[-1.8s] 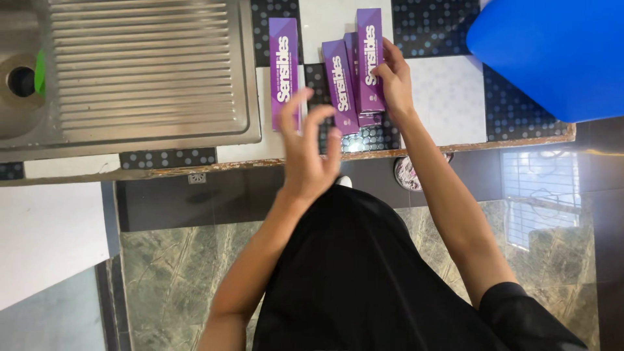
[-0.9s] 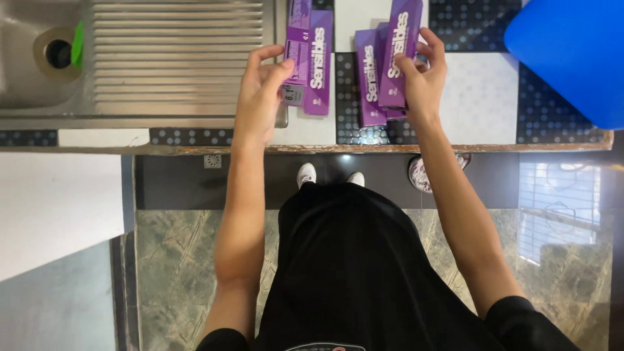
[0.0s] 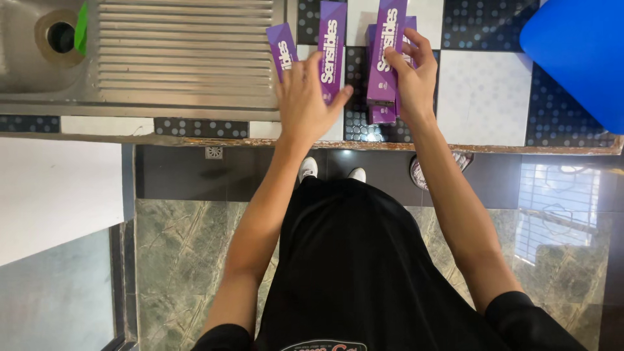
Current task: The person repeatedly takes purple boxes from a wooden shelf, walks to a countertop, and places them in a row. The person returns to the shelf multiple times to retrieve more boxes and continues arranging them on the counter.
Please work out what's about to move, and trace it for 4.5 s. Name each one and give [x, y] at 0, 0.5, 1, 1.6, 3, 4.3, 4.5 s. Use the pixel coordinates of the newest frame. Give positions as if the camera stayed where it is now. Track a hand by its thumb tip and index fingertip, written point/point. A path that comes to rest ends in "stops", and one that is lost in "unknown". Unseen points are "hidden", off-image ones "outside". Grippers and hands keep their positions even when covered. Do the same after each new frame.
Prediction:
purple Sensibles box: [285, 59] [239, 71] stops
purple Sensibles box: [331, 51] [281, 47] [284, 57] [316, 53] [294, 57] [285, 28] [310, 28]
purple Sensibles box: [387, 49] [381, 51] [372, 52] [365, 67] [363, 74] [323, 52] [334, 38]
left hand: [345, 83]/[317, 56] [293, 71]/[276, 61] [295, 77]/[277, 69] [317, 69]/[303, 61] [296, 80]/[276, 68] [299, 51]/[271, 14] [323, 62]/[297, 23]
right hand: [390, 49]/[404, 32] [383, 52]/[396, 33] [374, 50]/[386, 31] [366, 64]/[372, 66] [375, 60]/[364, 61] [329, 58]/[349, 40] [327, 52]/[344, 36]

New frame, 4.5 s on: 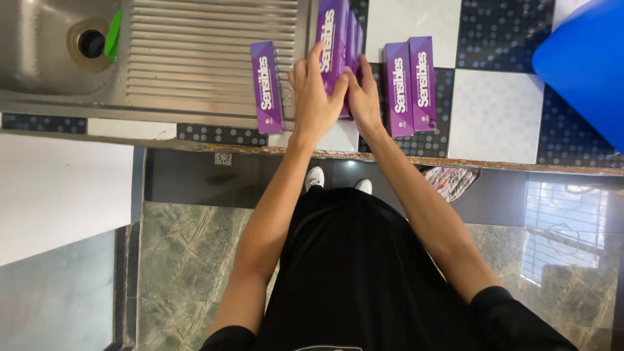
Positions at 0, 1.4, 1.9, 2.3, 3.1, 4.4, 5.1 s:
purple Sensibles box: [266, 87] [271, 65] [297, 64] [395, 74] [451, 67] [413, 82] [433, 77]
purple Sensibles box: [331, 44] [351, 37] stops
purple Sensibles box: [422, 84] [425, 62] [433, 84] [443, 91] [468, 83] [440, 79] hidden
purple Sensibles box: [398, 89] [398, 89] [398, 89] [398, 89] [398, 89] [423, 128] hidden
left hand: [342, 75]/[319, 39] [297, 66]/[271, 41] [293, 68]/[282, 50] [377, 62]/[390, 48] [455, 56]/[433, 42] [427, 92]/[379, 72] [445, 95]/[410, 57]
right hand: [346, 66]/[362, 52] [415, 55]/[421, 34] [428, 104]/[441, 92] [441, 106]/[454, 98] [492, 67]/[456, 64] [438, 95]/[459, 72] [458, 91]/[447, 70]

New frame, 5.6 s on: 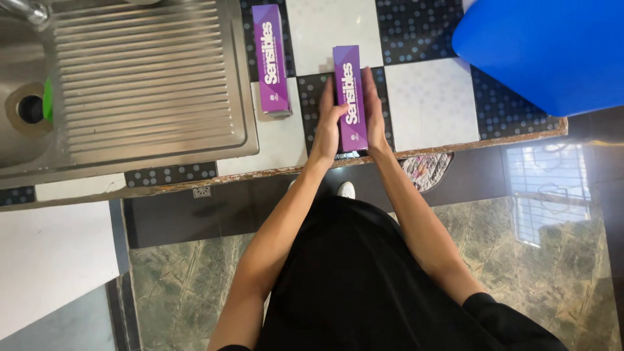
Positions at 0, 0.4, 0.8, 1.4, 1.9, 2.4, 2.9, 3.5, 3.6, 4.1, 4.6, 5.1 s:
purple Sensibles box: [350, 98] [337, 81] [307, 54] [308, 49] [308, 49] hidden hidden hidden hidden hidden hidden hidden
left hand: [351, 102]/[331, 80] [319, 111]/[308, 94] [301, 115]/[294, 106] [367, 162]/[373, 152] outside outside outside outside outside outside outside outside
right hand: [375, 88]/[363, 68] [349, 72]/[346, 49] [323, 44]/[321, 24] [399, 131]/[406, 107] outside outside outside outside outside outside outside outside

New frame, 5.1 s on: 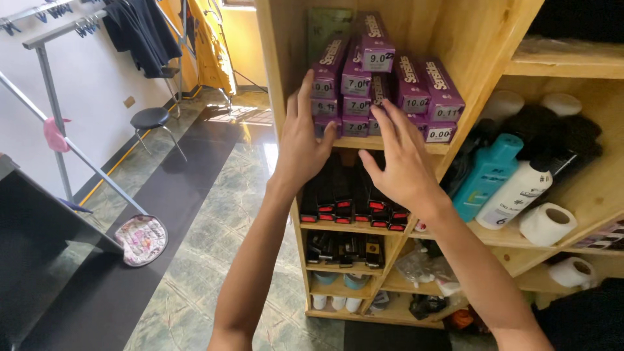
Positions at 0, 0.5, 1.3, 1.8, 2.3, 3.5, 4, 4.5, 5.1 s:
purple 9.0 box: [373, 44] [373, 44] [377, 48] [379, 52] [394, 64] [378, 258] [349, 297] [321, 336] outside
purple 9.0 box: [380, 98] [380, 98] [380, 98] [380, 98] [380, 98] [397, 174] [348, 252] [300, 282] [247, 323]
left hand: [332, 125]/[307, 68] [340, 112]/[322, 56] [367, 70]/[379, 36] [369, 77]/[382, 24] [384, 87]/[398, 58] [386, 162]/[397, 150] [347, 289]/[356, 272] [315, 326]/[300, 290] outside/[232, 327]
right hand: [363, 153]/[374, 109] [358, 154]/[370, 111] [361, 164]/[371, 130] [368, 171]/[372, 143] [376, 171]/[380, 139] [385, 241]/[363, 233] [370, 250]/[339, 246] [318, 279]/[290, 285] [270, 308]/[247, 324]

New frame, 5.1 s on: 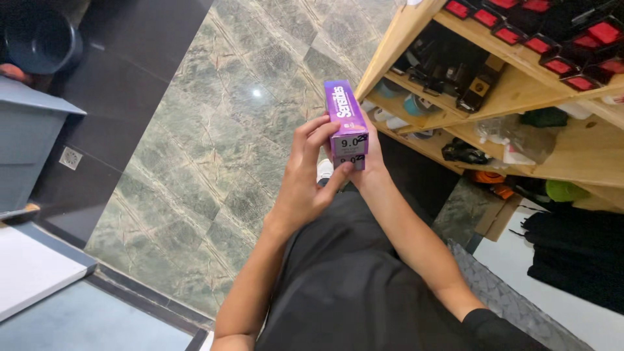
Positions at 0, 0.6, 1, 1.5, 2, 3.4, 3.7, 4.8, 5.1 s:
purple 9.0 box: [350, 162] [370, 161] [377, 152] [326, 153] [174, 107] outside outside hidden hidden
purple 9.0 box: [346, 117] [369, 112] [375, 101] [289, 99] [75, 58] outside outside outside hidden
left hand: [352, 163]/[338, 120] [368, 150]/[357, 117] [378, 138]/[362, 109] [264, 135]/[261, 111] [90, 71]/[106, 69] outside outside outside outside
right hand: [360, 103]/[328, 109] [380, 98]/[350, 106] [385, 90]/[357, 98] [310, 77]/[289, 93] [148, 50]/[141, 76] outside outside outside outside

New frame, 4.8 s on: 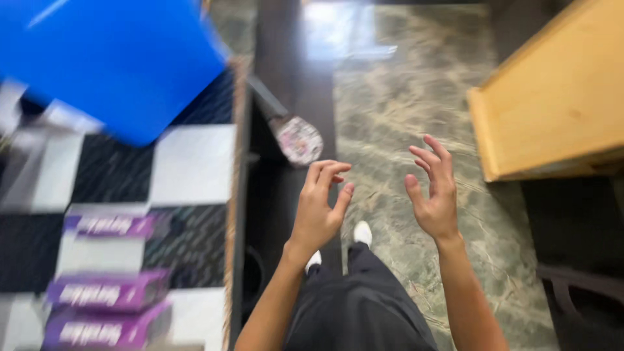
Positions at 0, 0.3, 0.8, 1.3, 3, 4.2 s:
left hand: [353, 187]/[352, 171] outside outside outside outside outside
right hand: [406, 174]/[412, 147] outside outside outside outside outside

